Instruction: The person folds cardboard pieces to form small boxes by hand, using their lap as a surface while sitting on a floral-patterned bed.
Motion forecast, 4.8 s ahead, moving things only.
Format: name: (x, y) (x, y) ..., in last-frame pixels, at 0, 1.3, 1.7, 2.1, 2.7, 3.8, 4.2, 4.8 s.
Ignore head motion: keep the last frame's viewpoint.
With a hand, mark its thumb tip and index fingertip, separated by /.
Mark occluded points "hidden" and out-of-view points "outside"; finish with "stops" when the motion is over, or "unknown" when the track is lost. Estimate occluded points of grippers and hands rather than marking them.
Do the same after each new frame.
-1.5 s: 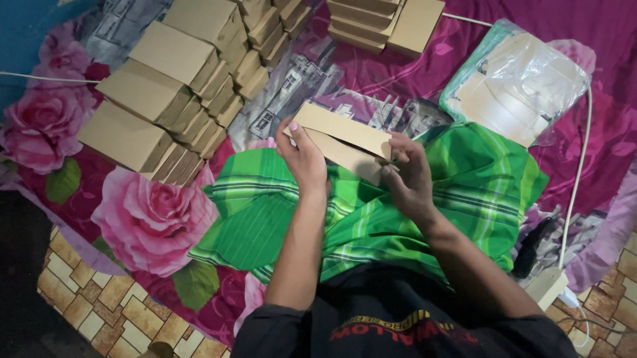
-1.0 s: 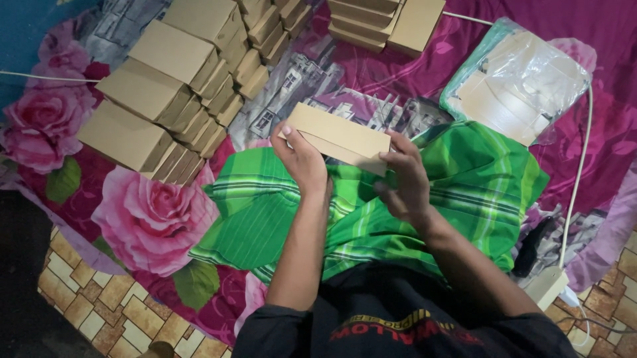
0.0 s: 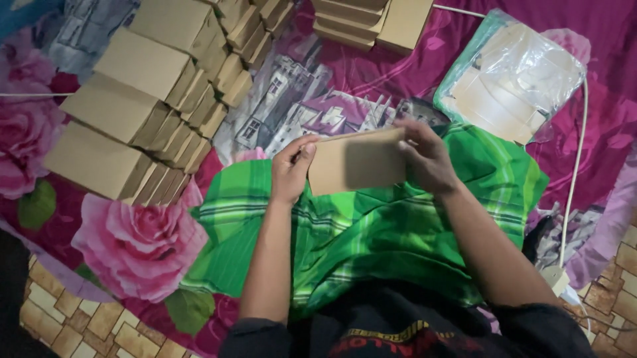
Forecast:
folded brown cardboard box: (356, 161) (407, 2) (408, 4) (410, 18) stops
flat die-cut cardboard box blank: (501, 94) (501, 94) (501, 94) (501, 94) (503, 101) (495, 106) (548, 53) (303, 93)
left hand: (312, 144)/(317, 137) (364, 147)/(357, 133) (366, 145)/(362, 133) (360, 160)/(360, 146) (360, 179)/(360, 170) (358, 180)/(359, 170) (349, 170)/(351, 154) (264, 191)/(261, 183)
right hand: (396, 146)/(394, 123) (412, 22)/(422, 11) (413, 26)/(421, 22) (483, 31)/(482, 21) (495, 132)/(490, 127) (515, 133)/(519, 127) (618, 55)/(600, 53) (349, 117)/(346, 120)

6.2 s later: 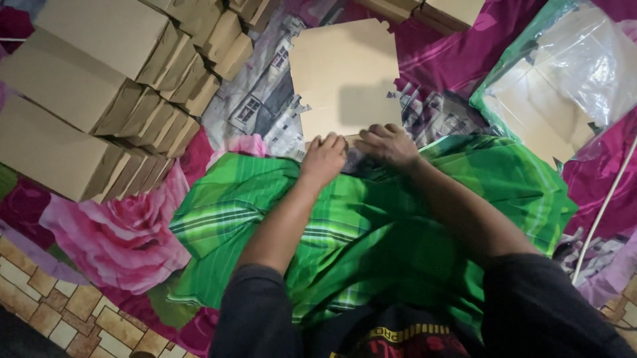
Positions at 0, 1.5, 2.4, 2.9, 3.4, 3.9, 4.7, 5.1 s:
flat die-cut cardboard box blank: (345, 82) (342, 86) (348, 85) (286, 174) (333, 90) (345, 91) stops
left hand: (342, 154)/(342, 151) (329, 163)/(332, 156) (324, 148)/(327, 141) (258, 94)/(254, 83) (248, 19)/outside (341, 162)/(341, 141) (324, 154)/(331, 142) (340, 145)/(343, 139)
right hand: (365, 153)/(360, 145) (375, 154)/(361, 143) (405, 125)/(407, 128) (421, 78)/(397, 86) (390, 117)/(387, 125) (376, 144)/(379, 139) (374, 135)/(370, 132) (362, 140)/(355, 138)

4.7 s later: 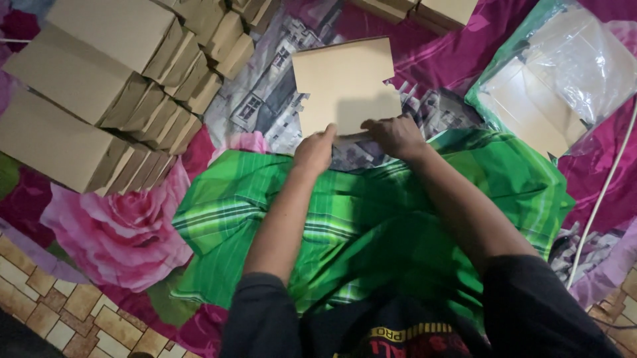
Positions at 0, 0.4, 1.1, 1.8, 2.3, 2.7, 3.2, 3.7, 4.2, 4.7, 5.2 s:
left hand: (326, 149)/(333, 137) (341, 142)/(344, 136) (321, 152)/(326, 146) (338, 163)/(340, 147) (323, 145)/(329, 146) (328, 143)/(332, 133) (319, 128)/(326, 121) (326, 103)/(324, 91) (336, 108)/(336, 89) (341, 112)/(338, 91) (313, 119)/(313, 93)
right hand: (374, 130)/(371, 128) (363, 136)/(356, 134) (385, 139)/(379, 130) (371, 143)/(356, 136) (382, 137)/(384, 128) (379, 140)/(371, 130) (391, 123)/(380, 117) (369, 107)/(367, 91) (355, 116)/(349, 92) (340, 117)/(342, 91) (382, 113)/(369, 90)

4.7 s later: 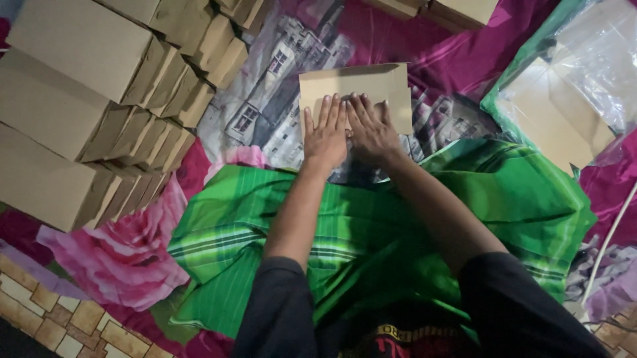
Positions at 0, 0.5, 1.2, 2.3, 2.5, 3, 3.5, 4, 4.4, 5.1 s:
flat die-cut cardboard box blank: (355, 99) (353, 102) (355, 102) (358, 129) (360, 132) (362, 130) (358, 129) (357, 134) (355, 145) (355, 141)
left hand: (346, 127)/(343, 103) (316, 134)/(315, 106) (322, 134)/(323, 103) (340, 182)/(341, 161) (331, 153)/(333, 139) (331, 76)/(329, 86) (314, 92)/(332, 76) (324, 104)/(328, 96) (330, 140)/(334, 137) (341, 152)/(347, 135)
right hand: (346, 132)/(347, 103) (391, 126)/(377, 101) (388, 133)/(381, 100) (393, 180)/(388, 160) (402, 144)/(400, 136) (391, 64)/(382, 69) (382, 82)/(384, 80) (387, 100)/(391, 98) (390, 142)/(363, 124) (369, 165)/(359, 136)

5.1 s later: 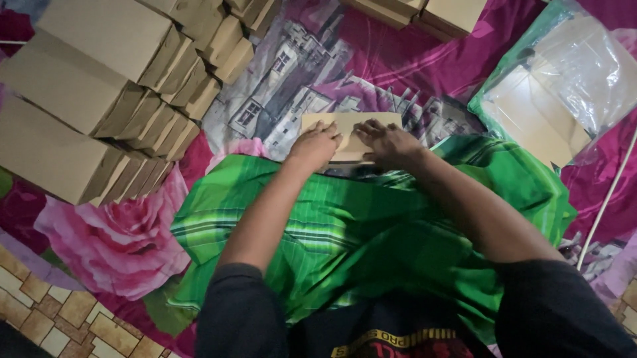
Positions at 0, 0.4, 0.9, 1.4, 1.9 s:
left hand: (337, 148)/(342, 133) (330, 154)/(339, 139) (330, 147)/(341, 122) (330, 146)/(323, 118) (329, 146)/(306, 125)
right hand: (363, 159)/(354, 133) (366, 158)/(353, 135) (356, 155)/(344, 124) (370, 149)/(374, 101) (364, 147)/(409, 99)

